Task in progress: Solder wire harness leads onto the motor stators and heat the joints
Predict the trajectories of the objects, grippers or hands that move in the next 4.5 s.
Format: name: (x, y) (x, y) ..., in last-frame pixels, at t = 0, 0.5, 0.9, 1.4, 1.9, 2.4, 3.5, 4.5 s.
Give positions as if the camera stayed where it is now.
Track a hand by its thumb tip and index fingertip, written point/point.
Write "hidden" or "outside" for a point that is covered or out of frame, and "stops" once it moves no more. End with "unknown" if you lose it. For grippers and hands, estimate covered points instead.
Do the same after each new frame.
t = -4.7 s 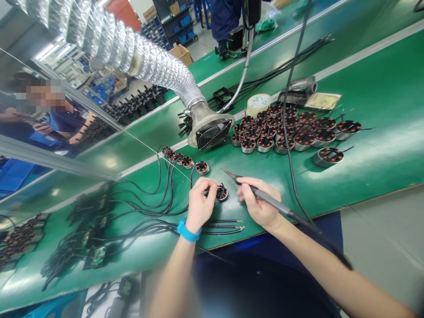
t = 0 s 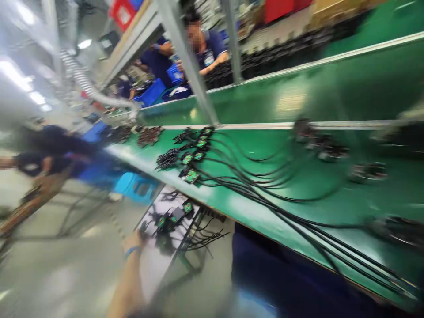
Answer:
round copper-wound motor stator: (401, 231) (401, 231) (401, 231) (401, 231) (410, 236) (414, 240) outside outside
black wire harness with circuit board: (291, 216) (291, 216) (291, 216) (291, 216) (288, 199) (287, 200) (293, 197) (294, 197)
thin silver solder wire: hidden (321, 88) (321, 88) (322, 102) (313, 121) (297, 133) (304, 135) (304, 137)

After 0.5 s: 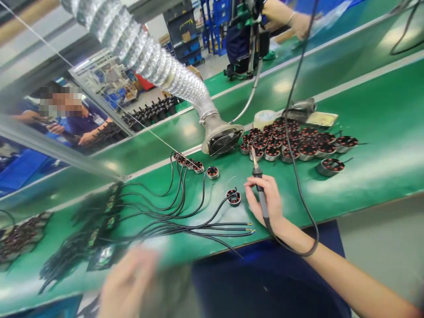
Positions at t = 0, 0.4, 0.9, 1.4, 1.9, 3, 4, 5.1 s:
soldering iron: (260, 190) (268, 188) (269, 189) (261, 194) (254, 195) (289, 197) stops
black wire harness with circuit board: (179, 226) (179, 226) (179, 226) (175, 222) (175, 223) (179, 216) stops
thin silver solder wire: (159, 138) (159, 138) (167, 147) (170, 157) (167, 168) (172, 166) stops
left hand: (151, 256)/(155, 258) (233, 186)/(228, 173) (227, 181)/(230, 182) (236, 193)/(237, 196) (235, 193)/(236, 200) (234, 188)/(235, 195) stops
right hand: (248, 188)/(247, 181) (258, 185)/(256, 176) (259, 187)/(258, 178) (248, 194)/(249, 185) (243, 195)/(240, 186) (276, 188)/(267, 191) (270, 188)/(262, 191) (271, 187)/(263, 188)

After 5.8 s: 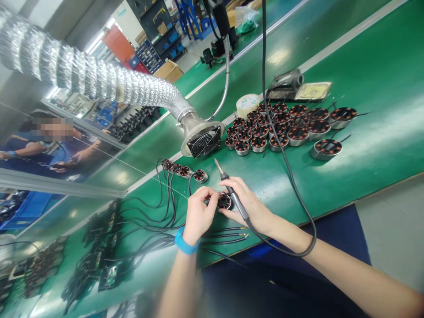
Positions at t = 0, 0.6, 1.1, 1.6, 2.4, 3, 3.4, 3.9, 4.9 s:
round copper-wound motor stator: (224, 201) (226, 197) (227, 198) (226, 198) (226, 198) (226, 198) (224, 198) (222, 199) (214, 188)
black wire harness with circuit board: (162, 234) (155, 240) (154, 244) (155, 240) stops
thin silver solder wire: (152, 178) (142, 180) (142, 181) (143, 182) (145, 176) (146, 178) (146, 179) (147, 167) (140, 174)
left hand: (218, 194)/(219, 201) (213, 192)/(215, 199) (222, 198)/(218, 204) (222, 201)/(218, 208) (224, 202)/(215, 205) (224, 205)/(212, 204) (223, 202)/(221, 205) (216, 205)/(216, 208) (212, 184)/(210, 191)
right hand: (224, 209)/(220, 186) (228, 203)/(220, 189) (227, 203)/(220, 190) (228, 204)/(219, 190) (228, 204)/(219, 189) (228, 203)/(219, 189) (228, 203)/(218, 191) (229, 202)/(216, 194) (222, 198)/(215, 185)

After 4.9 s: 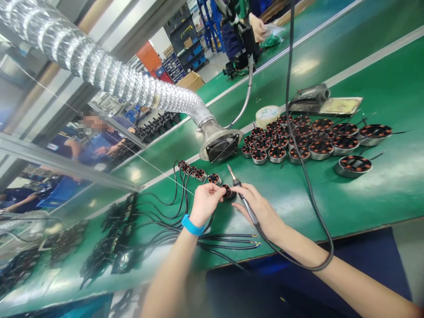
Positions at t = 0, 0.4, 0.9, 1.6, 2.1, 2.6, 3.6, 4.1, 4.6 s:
soldering iron: (243, 199) (248, 197) (250, 197) (264, 175) (251, 163) (249, 174) (265, 185) (315, 196) (347, 198)
round copper-wound motor stator: hidden hidden hidden hidden hidden (242, 172) (254, 184) (262, 183) (278, 195)
thin silver solder wire: (160, 171) (160, 153) (160, 153) (160, 153) (160, 153) (160, 153) (160, 153) (177, 157) (180, 165)
left hand: (227, 187)/(223, 195) (224, 182)/(211, 169) (218, 185)/(211, 175) (214, 192)/(206, 182) (225, 246)/(227, 240) (202, 240)/(208, 235) (243, 210)/(246, 207) (253, 189)/(261, 179) (273, 188)/(274, 189)
right hand: (236, 203)/(230, 189) (240, 199)/(235, 187) (241, 198)/(236, 187) (258, 172)/(253, 160) (250, 165)/(242, 158) (253, 177)/(243, 169) (263, 185)/(253, 175) (300, 193)/(299, 183) (321, 192)/(330, 182)

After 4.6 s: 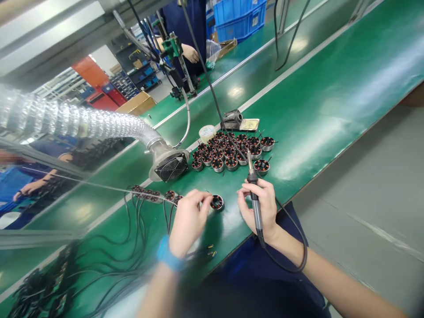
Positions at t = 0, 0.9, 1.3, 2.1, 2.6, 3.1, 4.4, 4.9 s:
soldering iron: (254, 194) (249, 192) (227, 198) (209, 216) (209, 217) (209, 216) stops
round copper-wound motor stator: (217, 203) (223, 203) (219, 202) (199, 224) (199, 223) (198, 222) (197, 224) (192, 228)
thin silver solder wire: (129, 192) (128, 207) (128, 215) (119, 224) (119, 224) (119, 217) (116, 217) (110, 231)
right hand: (242, 192)/(243, 185) (241, 195)/(239, 183) (224, 211)/(216, 193) (201, 226)/(199, 210) (201, 225)/(199, 210) (202, 225)/(198, 210) (199, 230)/(197, 210) (199, 231)/(194, 210)

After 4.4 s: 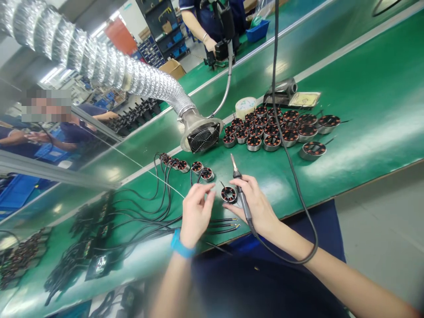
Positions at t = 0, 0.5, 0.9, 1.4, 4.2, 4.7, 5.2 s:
black wire harness with circuit board: (162, 223) (162, 223) (162, 223) (162, 223) (176, 215) (180, 215) (180, 215)
black wire harness with circuit board: (167, 231) (167, 231) (167, 231) (167, 231) (167, 231) (178, 243) (181, 245)
thin silver solder wire: (152, 174) (142, 185) (145, 174) (150, 163) (42, 206) stops
left hand: (217, 193)/(219, 186) (214, 195)/(213, 204) (216, 189)/(216, 201) (222, 187)/(221, 193) (113, 229)/(115, 227) (128, 248)/(131, 247) (130, 258)/(134, 252)

